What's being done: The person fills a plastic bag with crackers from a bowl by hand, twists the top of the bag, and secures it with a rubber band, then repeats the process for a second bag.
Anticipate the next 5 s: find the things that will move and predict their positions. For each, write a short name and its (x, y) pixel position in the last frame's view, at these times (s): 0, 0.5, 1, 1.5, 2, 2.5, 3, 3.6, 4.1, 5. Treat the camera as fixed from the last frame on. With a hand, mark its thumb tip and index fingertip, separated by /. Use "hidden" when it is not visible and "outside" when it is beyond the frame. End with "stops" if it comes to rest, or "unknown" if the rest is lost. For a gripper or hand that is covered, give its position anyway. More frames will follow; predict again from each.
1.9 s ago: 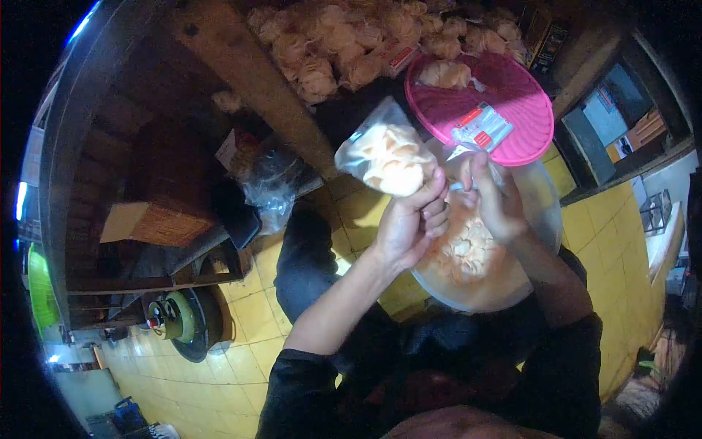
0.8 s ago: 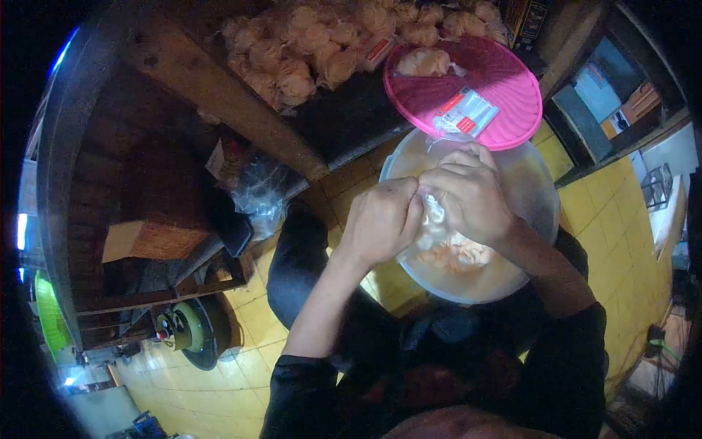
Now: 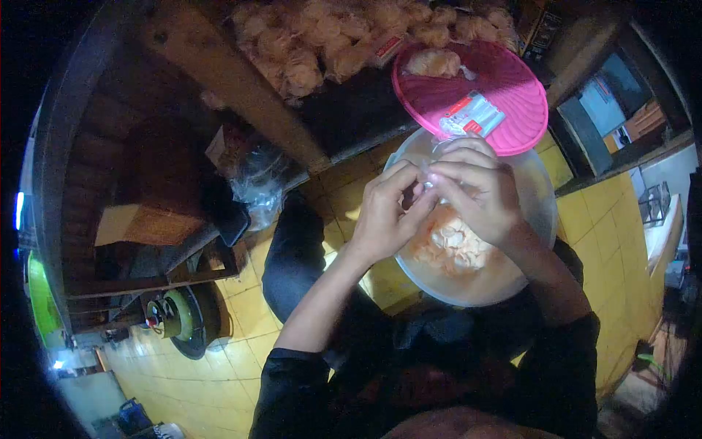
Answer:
clear plastic bag of crackers: (437, 203) (436, 200) (447, 220) (438, 213) (440, 217) (430, 208) (425, 217) (442, 208) (434, 204) hidden
clear plastic bag: hidden (456, 148) (456, 148) (456, 148) (456, 148) (456, 148) (456, 148) (456, 148) (456, 148) (476, 135)
left hand: (434, 192)/(427, 184) (426, 181)/(424, 170) (438, 187)/(438, 176) (429, 193)/(425, 184) (432, 204)/(427, 190) (418, 179)/(417, 165) (418, 179)/(420, 167) (441, 201)/(446, 187) (401, 156)/(401, 156) (436, 174)/(431, 161)
right hand: (436, 179)/(433, 166) (437, 176)/(431, 161) (446, 183)/(450, 177) (440, 181)/(434, 166) (444, 200)/(445, 192) (442, 184)/(437, 169) (442, 192)/(450, 188) (463, 171)/(454, 178) (438, 185)/(430, 167) (483, 115)/(471, 118)

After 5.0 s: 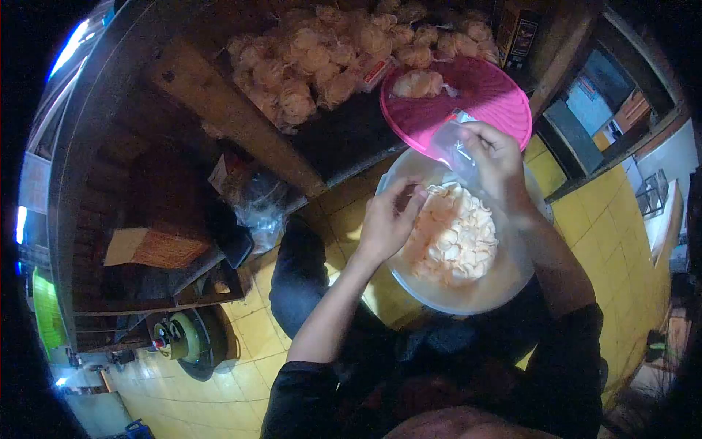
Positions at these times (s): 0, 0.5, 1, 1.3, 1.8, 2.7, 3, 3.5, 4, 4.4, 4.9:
clear plastic bag: (457, 150) (423, 182) (414, 210) (407, 210) (405, 219) (416, 211) (424, 213) (422, 222) (435, 227) (441, 231) (429, 223)
handful of white crackers: hidden hidden hidden hidden hidden (445, 232) (450, 204) (438, 214) (444, 222) (444, 200) (426, 203)
left hand: (423, 191)/(419, 179) (428, 195)/(430, 189) (400, 184)/(409, 197) (398, 205)/(391, 196) (386, 205)/(396, 200) (397, 197)/(402, 189) (409, 203)/(415, 186) (429, 200)/(420, 189) (433, 214)/(435, 200) (428, 209)/(429, 193) (436, 210)/(423, 183)
right hand: (462, 131)/(452, 135) (431, 163)/(427, 158) (429, 201)/(439, 206) (421, 209)/(429, 211) (420, 272)/(423, 245) (445, 229)/(435, 220) (450, 199)/(444, 182) (441, 225)/(440, 220) (443, 221)/(442, 213) (444, 198)/(446, 183) (440, 216)/(429, 180)

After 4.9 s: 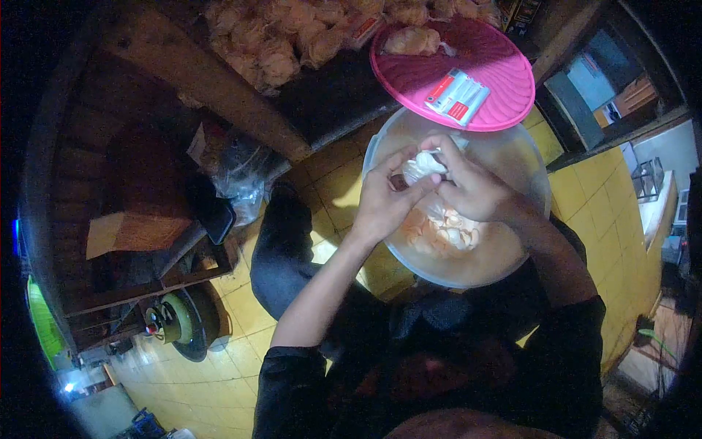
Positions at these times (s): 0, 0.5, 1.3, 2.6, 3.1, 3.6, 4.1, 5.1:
clear plastic bag: (426, 189) (420, 189) (421, 183) (402, 185) (417, 172) (432, 183) (421, 185) (400, 179)
handful of white crackers: hidden hidden hidden hidden (448, 171) (436, 175) (419, 169) hidden
left hand: (434, 175)/(419, 145) (417, 167)/(411, 147) (407, 174)/(421, 157) (382, 168)/(389, 149) (406, 179)/(406, 140) (431, 192)/(429, 159) (409, 187)/(411, 154) (387, 167)/(393, 147)
right hand: (438, 181)/(426, 141) (432, 160)/(424, 142) (424, 170)/(428, 147) (434, 243)/(414, 223) (447, 176)/(438, 154) (433, 184)/(430, 135) (428, 167)/(420, 128) (427, 230)/(426, 219)

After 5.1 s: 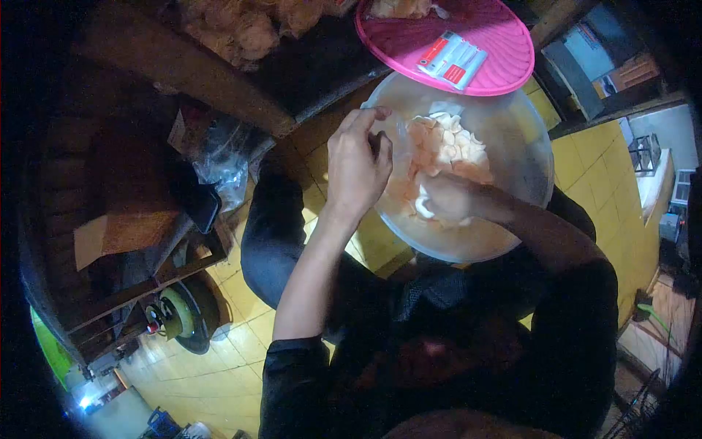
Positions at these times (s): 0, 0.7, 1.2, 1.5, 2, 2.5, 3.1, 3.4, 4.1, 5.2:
clear plastic bag: (395, 148) (415, 159) (416, 159) (417, 157) (413, 156) (416, 159) (389, 150) (396, 142) (434, 192) (454, 221)
handful of white crackers: (423, 202) (413, 136) (419, 129) (425, 147) (423, 139) hidden hidden hidden hidden hidden
left hand: (380, 135)/(385, 114) (413, 150)/(404, 110) (405, 135)/(408, 118) (401, 134)/(403, 120) (397, 133)/(400, 124) (403, 137)/(407, 125) (356, 129)/(368, 113) (368, 135)/(371, 107) (429, 170)/(420, 133) (447, 196)/(463, 170)
right hand: (425, 202)/(423, 190) (423, 140)/(414, 116) (417, 145)/(418, 125) (423, 139)/(422, 119) (427, 139)/(423, 127) (424, 146)/(424, 131) (408, 201)/(403, 198) (421, 209)/(421, 212) (449, 148)/(447, 137) (490, 179)/(484, 153)

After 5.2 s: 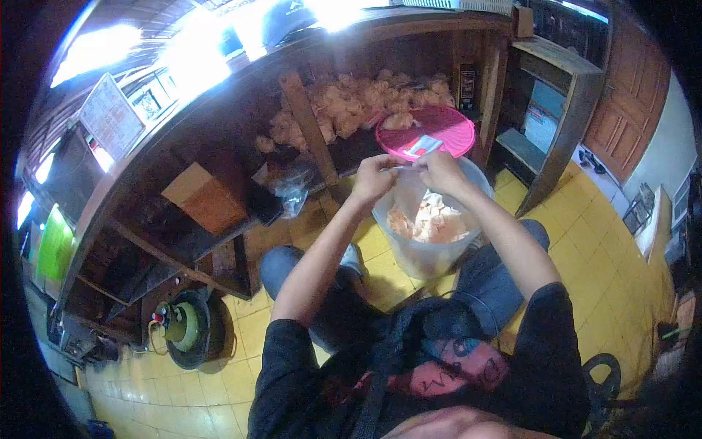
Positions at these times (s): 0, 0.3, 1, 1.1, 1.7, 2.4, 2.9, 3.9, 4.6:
clear plastic bag: (409, 195) (407, 176) (399, 152) (398, 156) (400, 173) (377, 152) (369, 141) (404, 172) (390, 198)
left hand: (397, 171)/(404, 163) (395, 148)/(396, 142) (400, 149)/(400, 160) (403, 151)/(404, 160) (409, 166)/(427, 185) (394, 151)/(397, 157) (387, 146)/(393, 149) (404, 165)/(398, 165) (396, 161)/(402, 160)
right hand: (422, 172)/(417, 162) (406, 168)/(404, 156) (414, 118)/(412, 108) (404, 142)/(398, 130) (403, 150)/(401, 149) (407, 154)/(407, 167) (409, 139)/(405, 146) (401, 155)/(403, 155) (402, 182)/(398, 181)

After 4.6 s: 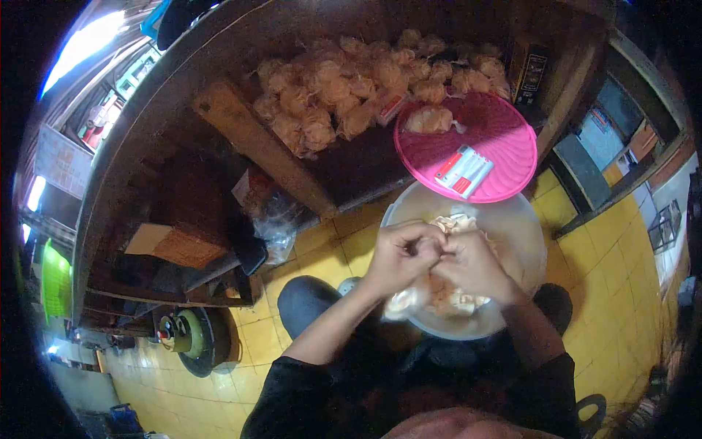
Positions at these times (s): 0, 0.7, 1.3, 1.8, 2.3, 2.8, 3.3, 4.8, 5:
clear plastic bag: (408, 296) (431, 251) (434, 241) (371, 204) (374, 206) (434, 243) (438, 259) (439, 273) (435, 260)
left hand: (424, 235)/(435, 233) (431, 234)/(433, 229) (436, 245)/(463, 273) (397, 206)/(408, 233) (404, 213)/(412, 221) (427, 235)/(431, 245) (434, 242)/(424, 240) (427, 241)/(430, 233) (434, 240)/(435, 231)
right hand: (430, 262)/(424, 254) (439, 222)/(432, 217) (432, 254)/(430, 244) (429, 243)/(430, 236) (449, 213)/(435, 222) (439, 244)/(432, 234) (432, 230)/(435, 225) (436, 245)/(436, 241) (441, 234)/(444, 225)

